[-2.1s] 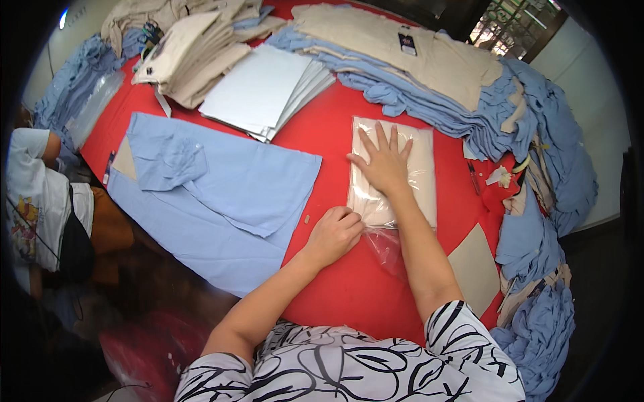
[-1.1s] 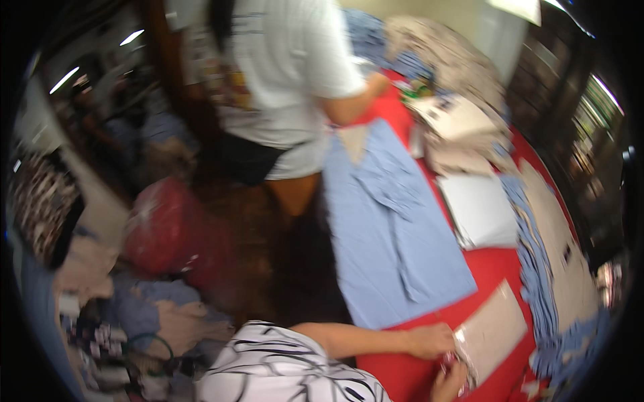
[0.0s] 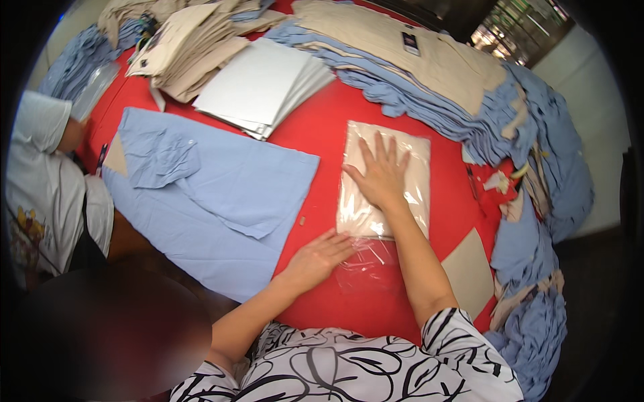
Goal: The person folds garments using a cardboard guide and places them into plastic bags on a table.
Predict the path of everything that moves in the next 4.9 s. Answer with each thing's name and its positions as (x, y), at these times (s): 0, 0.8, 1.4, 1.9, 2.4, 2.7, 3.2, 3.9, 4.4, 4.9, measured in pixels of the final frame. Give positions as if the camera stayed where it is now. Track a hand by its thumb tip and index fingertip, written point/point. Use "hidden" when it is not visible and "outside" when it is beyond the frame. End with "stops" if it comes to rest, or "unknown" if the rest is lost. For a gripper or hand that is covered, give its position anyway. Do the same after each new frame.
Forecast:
left hand: (334, 258)/(354, 246) (327, 246)/(349, 238) (317, 253)/(347, 239) (323, 248)/(353, 235) (332, 246)/(352, 234) (336, 244)/(354, 231) (338, 240)/(352, 230) (351, 185)/(347, 181) (347, 172)/(345, 176) (347, 173)/(338, 175)
right hand: (350, 166)/(367, 137) (394, 198)/(419, 178) (367, 162)/(393, 139) (416, 222)/(421, 213) (350, 276)/(362, 263) (385, 288)/(385, 286) (409, 282)/(414, 273) (430, 211)/(425, 210) (434, 204)/(429, 207) (425, 194)/(429, 198)

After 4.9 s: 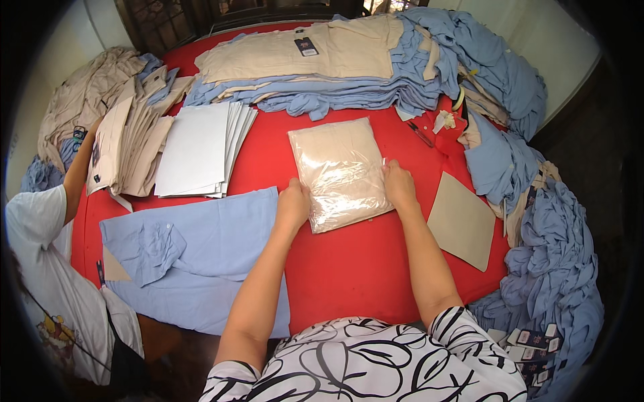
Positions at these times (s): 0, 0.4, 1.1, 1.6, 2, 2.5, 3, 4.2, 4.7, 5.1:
beige shirt in clear plastic bag: (340, 174) (351, 176) (348, 177) (347, 168) (344, 168) (337, 171) (334, 172) (357, 222) (341, 193) (334, 221)
left hand: (307, 185)/(301, 191) (328, 138)/(324, 128) (348, 148)/(353, 138) (329, 217)/(331, 200) (334, 224)/(333, 203) (334, 226)/(335, 205) (358, 205)/(354, 181) (310, 245)/(321, 229) (298, 201)/(298, 189) (291, 208)/(289, 202)
right hand: (383, 167)/(389, 169) (350, 172)/(367, 141) (315, 193)/(329, 161) (342, 215)/(335, 194) (343, 204)/(350, 177) (363, 161)/(370, 147) (369, 149)/(380, 147) (402, 195)/(385, 191) (430, 222)/(412, 216) outside

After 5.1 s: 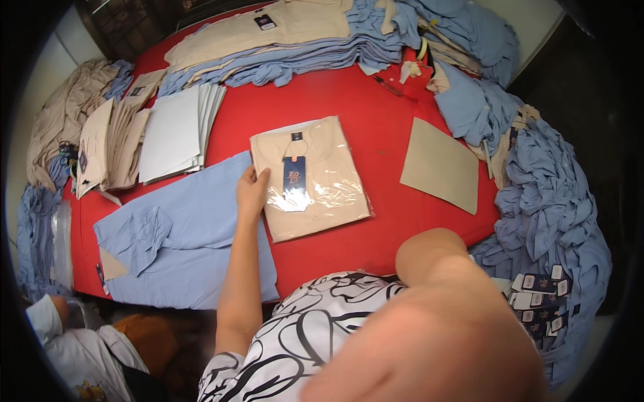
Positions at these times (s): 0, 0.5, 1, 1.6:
beige shirt in clear plastic bag: (309, 179) (309, 181) (314, 181) (153, 257)
left hand: (264, 172)/(263, 168) (267, 172)/(263, 168) (289, 191)/(282, 175) (136, 289)/(132, 280)
right hand: outside (287, 401)/(302, 395) (376, 161)/(376, 153) (384, 173)/(380, 171)

